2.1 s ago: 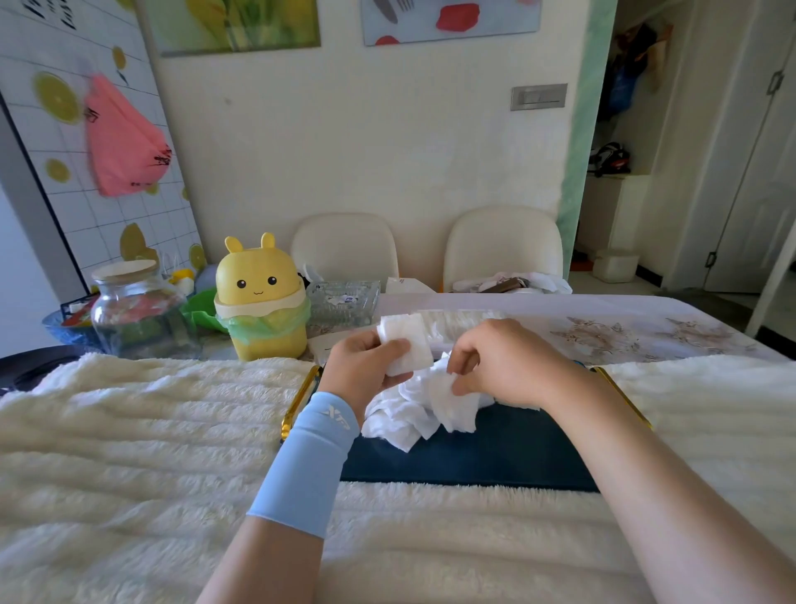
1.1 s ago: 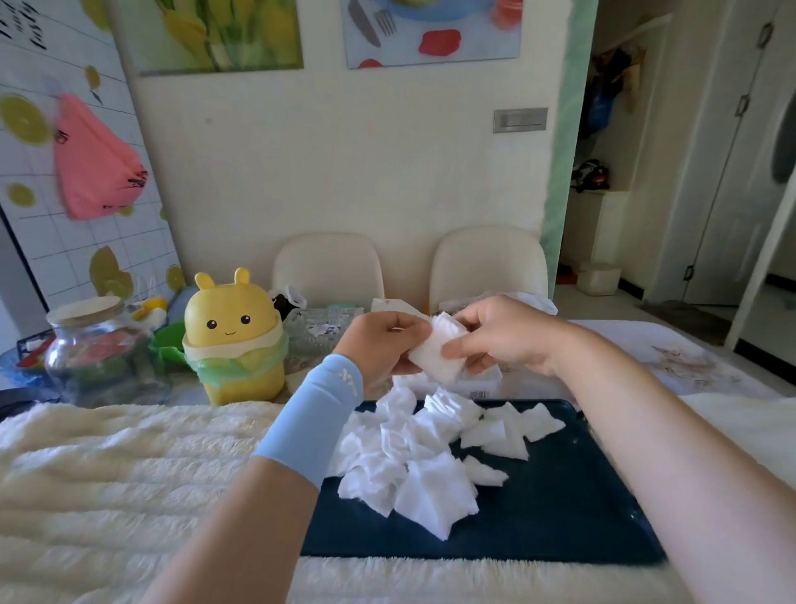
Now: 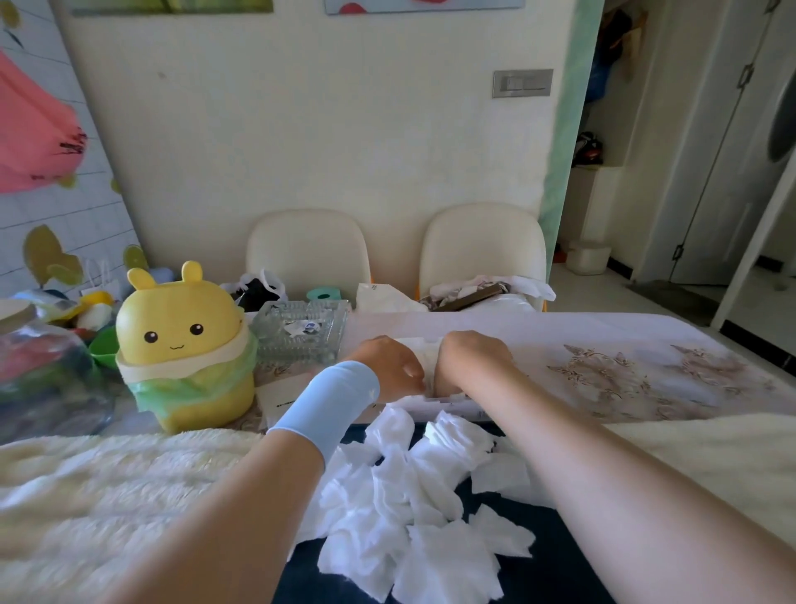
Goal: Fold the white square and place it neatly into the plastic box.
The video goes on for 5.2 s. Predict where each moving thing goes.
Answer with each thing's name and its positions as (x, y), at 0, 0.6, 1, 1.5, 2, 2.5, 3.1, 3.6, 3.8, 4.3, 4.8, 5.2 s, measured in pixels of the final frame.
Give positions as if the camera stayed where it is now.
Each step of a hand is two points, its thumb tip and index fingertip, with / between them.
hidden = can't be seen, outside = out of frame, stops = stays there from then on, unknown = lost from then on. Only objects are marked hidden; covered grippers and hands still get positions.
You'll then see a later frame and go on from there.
stack of white cotton squares: (500, 473) (500, 473) (500, 473) (500, 473) (500, 473) (493, 482) (456, 433) (443, 445) (444, 444) (429, 445) (418, 450) (443, 450)
white cotton square: (530, 488) (530, 488) (530, 488) (530, 488) (530, 488) (530, 488) (530, 488) (530, 488) (521, 482) (519, 460) (458, 436) (460, 453)
left hand: (427, 384)/(425, 380) (412, 385)/(413, 354) (425, 388)/(415, 346) (421, 380)/(410, 337) (459, 433)/(475, 431) (448, 460)/(470, 458) (435, 441)/(445, 458) (439, 455)/(441, 449) (440, 454)/(444, 453) (411, 436)/(425, 448) (417, 442)/(424, 436) (421, 443)/(437, 448)
right hand: (446, 390)/(453, 369) (432, 371)/(430, 391) (445, 359)/(442, 362) (441, 365)/(430, 335) (519, 513)/(490, 461) (504, 476)/(485, 460) (463, 451)/(456, 444) (506, 433)/(498, 434) (520, 489)/(504, 447) (512, 467)/(533, 450) (456, 447)/(446, 410) (443, 465)/(446, 427)

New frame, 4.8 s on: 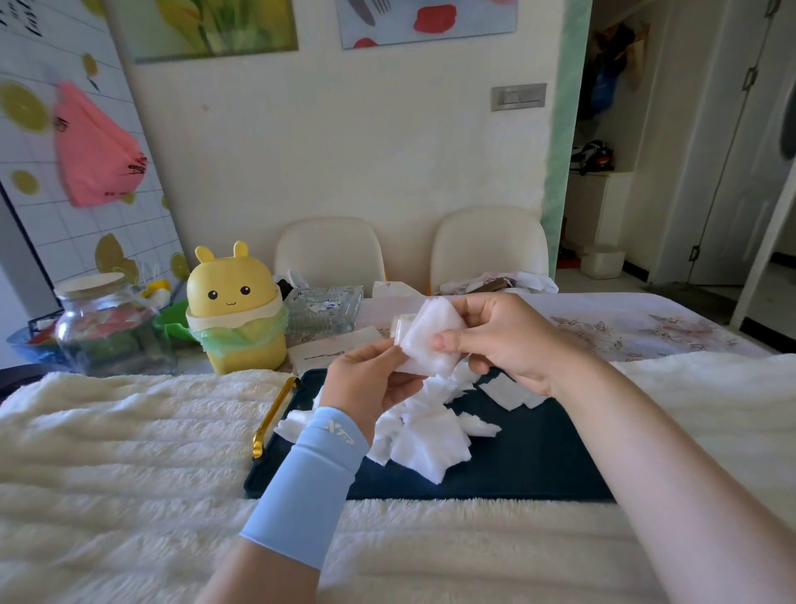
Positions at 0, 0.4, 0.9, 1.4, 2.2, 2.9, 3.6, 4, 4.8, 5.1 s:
stack of white cotton squares: (409, 357) (426, 354) (432, 363) (397, 347) (410, 352) (408, 341) (414, 354) (416, 353) (414, 361) (410, 357)
crumpled white cotton squares: (478, 426) (478, 426) (478, 426) (473, 401) (425, 341) (425, 331) (422, 349) (424, 346) (421, 346) (416, 341)
left hand: (407, 349)/(413, 347) (410, 348)/(423, 358) (425, 357)/(422, 363) (387, 349)/(392, 350) (404, 342)/(421, 343) (397, 327)/(419, 333) (402, 336)/(418, 343) (407, 338)/(427, 342) (402, 338)/(419, 349) (396, 332)/(411, 343)
right hand: (433, 345)/(428, 324) (425, 359)/(426, 332) (431, 349)/(428, 336) (466, 398)/(487, 404) (426, 333)/(429, 324) (432, 313)/(436, 308) (419, 335)/(421, 322) (425, 327)/(427, 324) (405, 346)/(413, 339) (406, 336)/(406, 333)

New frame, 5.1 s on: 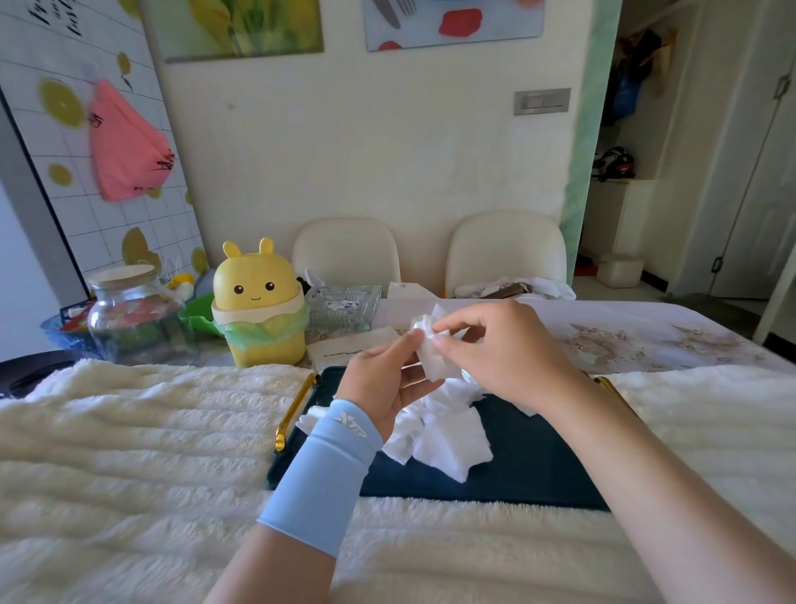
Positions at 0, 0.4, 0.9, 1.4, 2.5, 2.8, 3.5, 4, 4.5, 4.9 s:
stack of white cotton squares: (433, 357) (416, 356) (458, 382) (457, 370) (390, 341) (400, 344) (419, 352) (426, 357) (449, 367) (429, 358)
crumpled white cotton squares: (439, 342) (461, 324) (466, 375) (468, 323) hidden hidden hidden hidden hidden hidden
loose white cotton squares: (451, 442) (451, 442) (451, 442) (451, 442) (451, 442) (458, 428) (459, 369) (459, 377) (479, 385) (466, 374)
left hand: (421, 333)/(434, 344) (402, 339)/(407, 342) (444, 350)/(459, 365) (451, 397)/(459, 369) (394, 354)/(393, 343) (401, 350)/(398, 342) (429, 364)/(427, 358) (440, 363)/(436, 369) (429, 342)/(447, 356) (433, 369)/(436, 364)
right hand: (432, 337)/(431, 334) (471, 297)/(456, 302) (456, 344)/(448, 347) (475, 299)/(465, 296) (451, 416)/(442, 390) (459, 420)/(446, 398) (462, 343)/(457, 333) (446, 348)/(440, 341) (449, 352)/(449, 341) (468, 390)/(454, 346)

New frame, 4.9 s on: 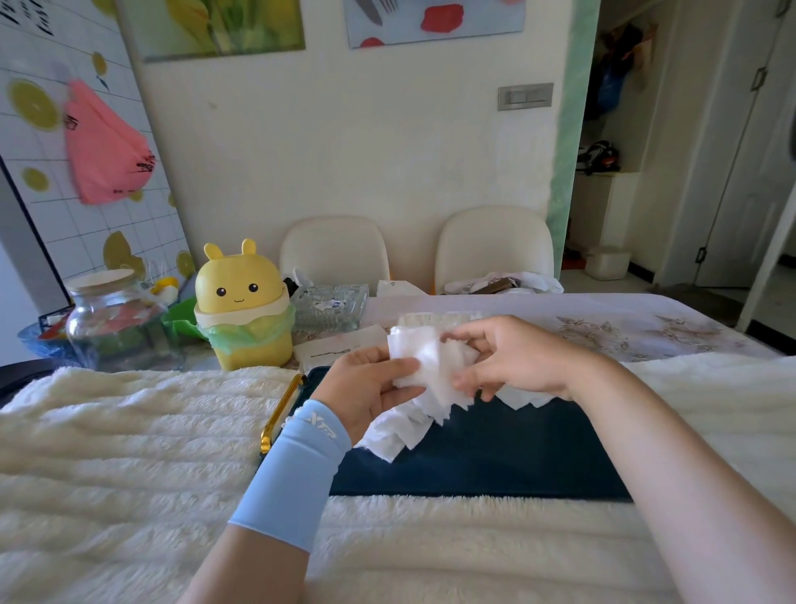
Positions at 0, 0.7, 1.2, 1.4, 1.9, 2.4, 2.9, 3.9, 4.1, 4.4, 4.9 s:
stack of white cotton squares: (413, 355) (412, 343) (414, 341) (408, 346) (434, 359) (429, 348) (420, 347) (463, 307) (452, 324) (448, 327) (445, 328)
loose white cotton squares: (450, 370) (447, 346) (452, 346) (471, 329) (437, 357) hidden hidden hidden hidden hidden hidden
left hand: (417, 366)/(421, 361) (404, 351)/(415, 347) (413, 330)/(422, 341) (405, 347)/(405, 351) (414, 342)/(428, 352) (425, 337)/(435, 346) (419, 330)/(414, 327) (446, 321)/(441, 326) (437, 328)/(430, 335) (439, 336)/(438, 338) (433, 336)/(438, 333)
right hand: (452, 386)/(438, 342) (438, 334)/(438, 340) (445, 332)/(445, 338) (470, 311)/(459, 304) (428, 353)/(420, 322) (423, 322)/(436, 274) (419, 334)/(416, 300) (460, 307)/(479, 305) (449, 334)/(463, 328) (469, 334)/(473, 320) (457, 326)/(456, 336)

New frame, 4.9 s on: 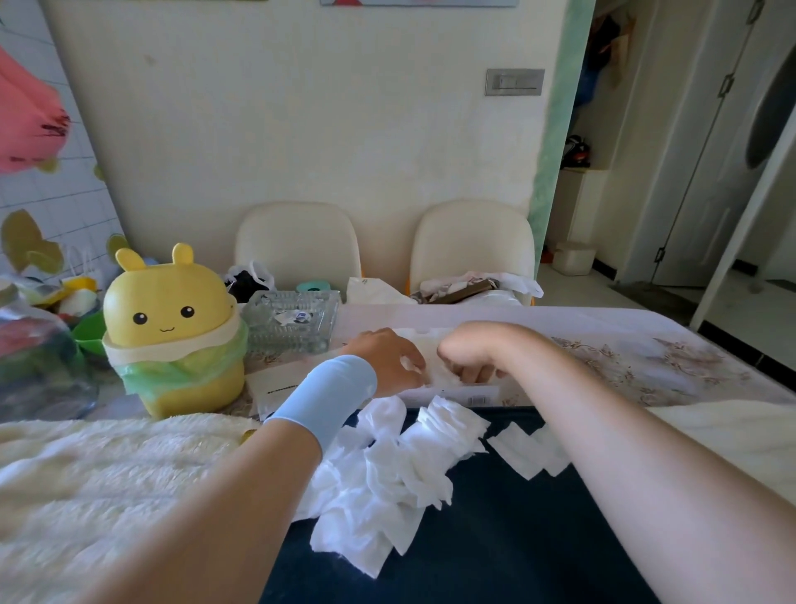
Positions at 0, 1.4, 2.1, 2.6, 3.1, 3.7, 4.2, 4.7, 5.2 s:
stack of white cotton squares: (529, 451) (529, 451) (527, 452) (476, 383) (390, 399) (383, 434) (381, 446) (227, 414) (222, 403)
white cotton square: hidden hidden (254, 557) (254, 557) (254, 557) (254, 557) (254, 557) (254, 557) (227, 531)
left hand: (422, 374)/(427, 368) (401, 366)/(405, 345) (509, 428)/(508, 406) (497, 405)/(463, 362) (365, 396)/(369, 389) (349, 425)/(357, 428) (370, 428)/(378, 434) (207, 408)/(211, 409) (200, 401)/(209, 412)
right hand: (452, 363)/(450, 376) (430, 365)/(427, 334) (529, 468)/(538, 441) (488, 410)/(503, 409) (421, 424)/(415, 364) (397, 430)/(390, 404) (356, 453)/(364, 395) (275, 462)/(270, 458) (268, 505)/(282, 501)

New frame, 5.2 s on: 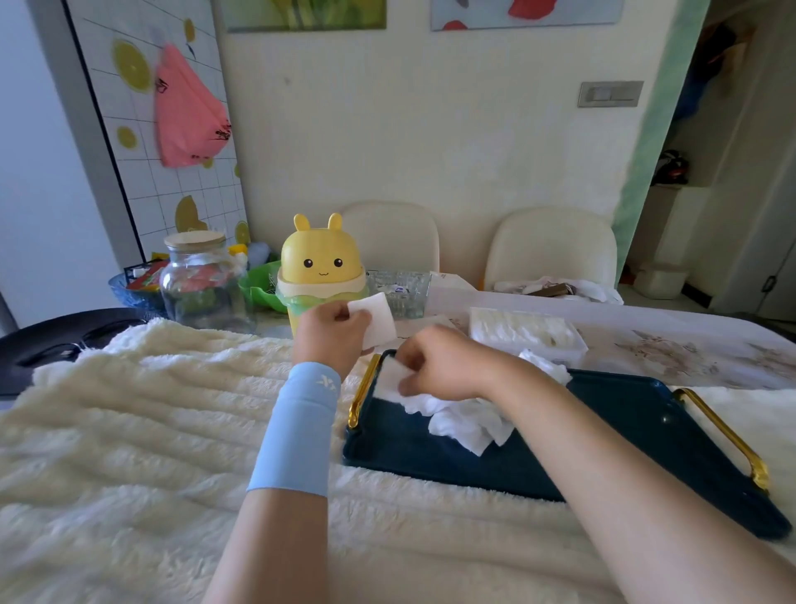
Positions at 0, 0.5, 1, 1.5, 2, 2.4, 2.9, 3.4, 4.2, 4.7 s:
stack of white cotton squares: (373, 320) (439, 344) (462, 354) (446, 333) (463, 349) (462, 345) (367, 327) (383, 328) (456, 332) (460, 327)
white cotton square: (396, 382) (484, 334) (486, 348) (479, 327) (479, 345) hidden hidden hidden hidden hidden
white cotton square: (431, 396) (431, 396) (431, 396) (431, 396) (431, 396) (431, 396) (419, 380) (435, 337) (492, 320) (488, 321)
left hand: (361, 315)/(367, 322) (446, 334)/(446, 334) (457, 326)/(467, 339) (441, 321)/(449, 331) (451, 330)/(463, 337) (470, 323)/(468, 338) (358, 320)/(358, 325) (374, 319)/(375, 326) (456, 315)/(470, 323) (461, 323)/(465, 326)
right hand: (403, 393)/(417, 388) (472, 338)/(485, 349) (474, 362)/(485, 350) (483, 318)/(488, 321) (461, 343)/(484, 341) (454, 332)/(472, 312) (428, 352)/(410, 353) (430, 348)/(455, 343) (473, 314)/(483, 318) (489, 301)/(490, 317)

